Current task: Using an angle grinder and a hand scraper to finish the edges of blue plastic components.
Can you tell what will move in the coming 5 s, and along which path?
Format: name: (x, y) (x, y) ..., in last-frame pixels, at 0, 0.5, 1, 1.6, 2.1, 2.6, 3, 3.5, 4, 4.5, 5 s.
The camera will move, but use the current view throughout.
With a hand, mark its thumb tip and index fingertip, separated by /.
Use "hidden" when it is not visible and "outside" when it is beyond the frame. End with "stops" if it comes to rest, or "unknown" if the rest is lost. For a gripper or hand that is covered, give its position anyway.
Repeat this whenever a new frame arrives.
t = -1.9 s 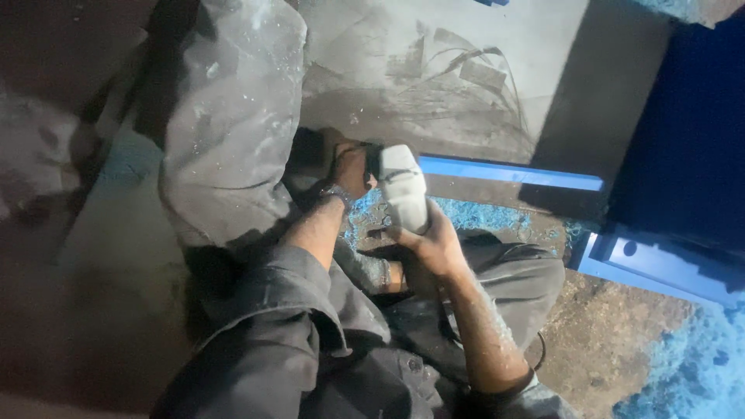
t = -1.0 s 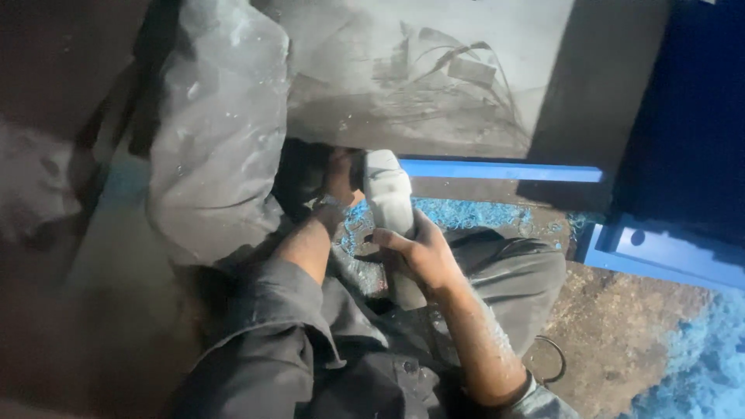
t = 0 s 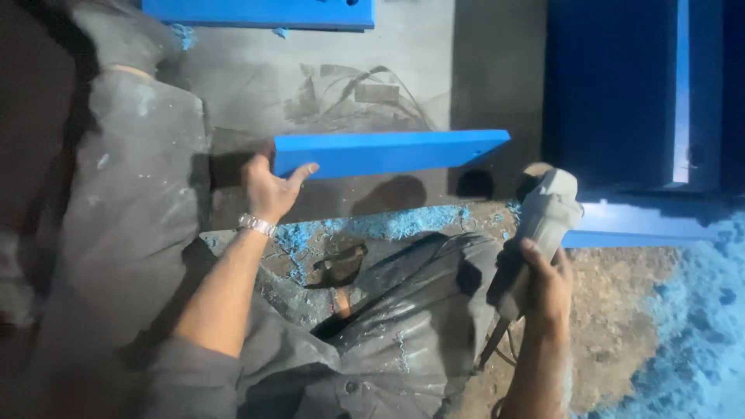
grey angle grinder: (538, 235) (508, 289) (513, 301) (515, 297) (469, 295) (487, 293) (501, 301) (482, 304) (480, 334) (486, 322) (555, 326)
left hand: (315, 168)/(289, 156) (380, 175)/(395, 142) (388, 207)/(408, 176) (412, 200)/(410, 184) (416, 211)/(415, 189) (418, 207)/(416, 183) (420, 214)/(415, 184) (416, 213)/(415, 181) (415, 218)/(414, 196) (417, 218)/(420, 202) (367, 161)/(365, 143)
right hand: (527, 245)/(525, 234) (493, 317)/(502, 283) (484, 345)/(501, 303) (480, 339)/(504, 296) (443, 347)/(465, 299) (462, 341)/(486, 296) (464, 348)/(486, 301) (452, 359)/(469, 308) (466, 394)/(484, 337) (462, 377)/(478, 324) (573, 365)/(546, 315)

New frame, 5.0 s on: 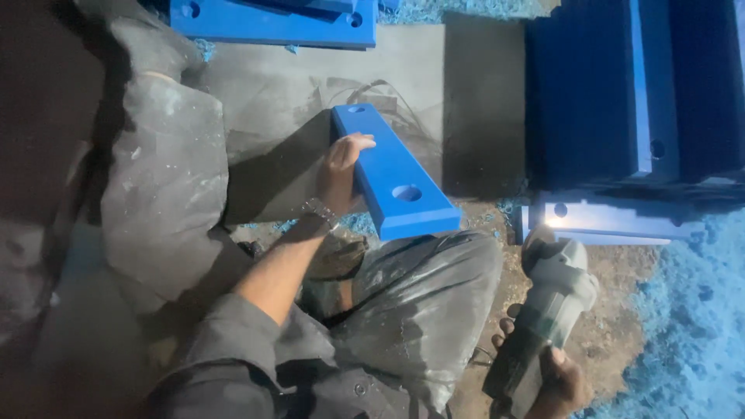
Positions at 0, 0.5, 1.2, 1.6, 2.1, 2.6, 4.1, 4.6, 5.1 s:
grey angle grinder: (545, 314) (580, 319) (556, 321) (539, 314) (526, 313) (526, 312) (535, 309) stops
blue plastic bar with two holes: (390, 165) (366, 179) (338, 206) stops
left hand: (369, 163)/(368, 146) (368, 183)/(383, 170) (358, 231)/(369, 198) (353, 231)/(358, 190) (407, 235)/(417, 205) (401, 232)/(411, 201) (352, 230)/(358, 186) (348, 235)/(351, 188) (350, 232)/(351, 186)
right hand: (560, 348)/(536, 307) (596, 388)/(570, 317) (523, 343)/(577, 325) (503, 335)/(557, 322) (493, 330)/(536, 319) (494, 333)/(536, 321) (514, 322)/(553, 316) (517, 328)/(541, 338) (521, 325)/(552, 343)

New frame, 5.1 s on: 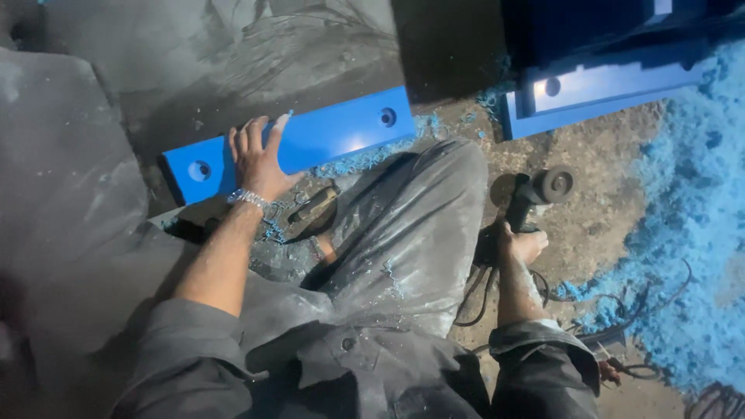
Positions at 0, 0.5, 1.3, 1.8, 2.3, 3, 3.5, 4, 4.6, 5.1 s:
blue plastic bar with two holes: (289, 144) (289, 144) (289, 144) (289, 144) (289, 144) (317, 136) (336, 119) (309, 127) hidden hidden
dark hand scraper: (313, 204) (313, 204) (361, 150) (376, 124) (386, 113) (371, 131) (431, 90) (428, 104) hidden (481, 120)
left hand: (302, 175)/(286, 119) (299, 174)/(277, 117) (285, 182)/(274, 121) (303, 181)/(278, 122) (314, 178)/(279, 124) (327, 163)/(321, 114) (234, 139)/(206, 130) (210, 149)/(175, 148) unknown
right hand: (506, 223)/(538, 233) (479, 205)/(497, 202) (362, 162)/(351, 143) (372, 128)/(379, 127) (379, 120)/(396, 109) (367, 131)/(376, 134) (415, 101)/(438, 88) (404, 105)/(435, 113) unknown

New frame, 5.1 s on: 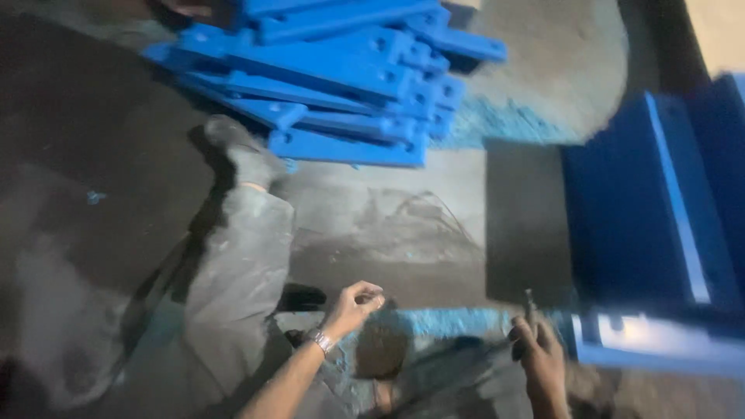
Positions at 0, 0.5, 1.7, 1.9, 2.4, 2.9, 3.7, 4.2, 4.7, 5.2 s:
blue plastic bar with two holes: (669, 339) (669, 339) (545, 303) (481, 294) (413, 293) (386, 283) (385, 280) (385, 280) (385, 280) (415, 283)
dark hand scraper: (531, 314) (575, 326) (472, 293) (411, 294) (444, 322) (478, 297) (472, 276) (464, 295) (483, 289) (451, 292)
left hand: (379, 299)/(380, 291) (512, 365)/(510, 352) (431, 297)/(436, 293) (384, 281)/(395, 285) (336, 271)/(329, 273) (400, 311)/(399, 271) (386, 299)/(398, 263) (389, 304)/(399, 268) (386, 291)/(402, 264) (409, 290)/(424, 264)
right hand: (517, 316)/(511, 318) (559, 327)/(571, 327) (457, 310)/(479, 299) (402, 311)/(419, 297) (429, 324)/(441, 322) (475, 300)/(481, 292) (466, 276)/(476, 281) (460, 299)/(466, 298) (476, 285)/(488, 282) (441, 293)/(447, 288)

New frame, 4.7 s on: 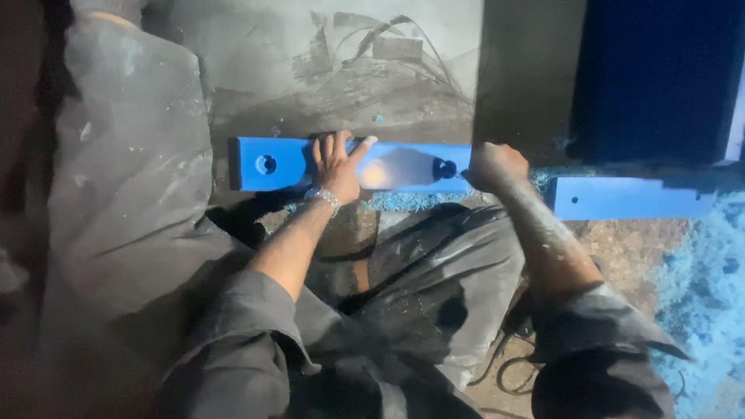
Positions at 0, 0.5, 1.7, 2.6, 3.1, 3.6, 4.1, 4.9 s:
blue plastic bar with two holes: (354, 166) (389, 167) (381, 165) (379, 176) (374, 173) (370, 170) (376, 176) (392, 166)
dark hand scraper: (470, 173) (439, 183) (335, 171) (315, 156) (314, 156) (325, 205) (398, 157) (470, 172)
left hand: (350, 173)/(371, 141) (379, 172)/(400, 140) (305, 202)/(290, 142) (304, 206)/(288, 143) (302, 206)/(288, 145) (301, 205)/(285, 143) (301, 208)/(294, 143) (312, 204)/(297, 146)
right hand: (464, 169)/(477, 164) (427, 186)/(433, 178) (332, 175)/(340, 175) (310, 168)/(310, 154) (308, 170)/(311, 159) (323, 213)/(319, 201) (388, 163)/(393, 150) (462, 170)/(465, 161)

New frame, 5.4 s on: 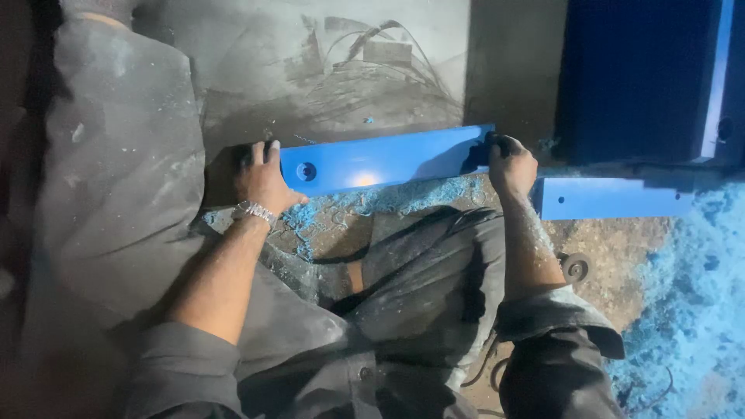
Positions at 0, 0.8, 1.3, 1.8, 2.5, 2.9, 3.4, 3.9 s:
blue plastic bar with two holes: (385, 161) (372, 166) (378, 160) (374, 156) (388, 148) (389, 156) (396, 159) (408, 157)
dark hand scraper: (499, 144) (419, 157) (335, 157) (246, 182) (394, 193) (420, 185) (378, 209) (516, 159)
left hand: (307, 203)/(272, 140) (303, 201)/(265, 146) (288, 184)/(282, 160) (265, 167)/(274, 166) (302, 187)/(276, 163) (288, 189)/(271, 171) (288, 180)/(274, 163) (373, 194)/(382, 140)
right hand: (494, 144)/(501, 135) (410, 155)/(412, 149) (327, 159)/(334, 154) (244, 192)/(246, 173) (389, 201)/(393, 191) (413, 191)/(416, 186) (367, 207)/(373, 207) (508, 159)/(507, 151)

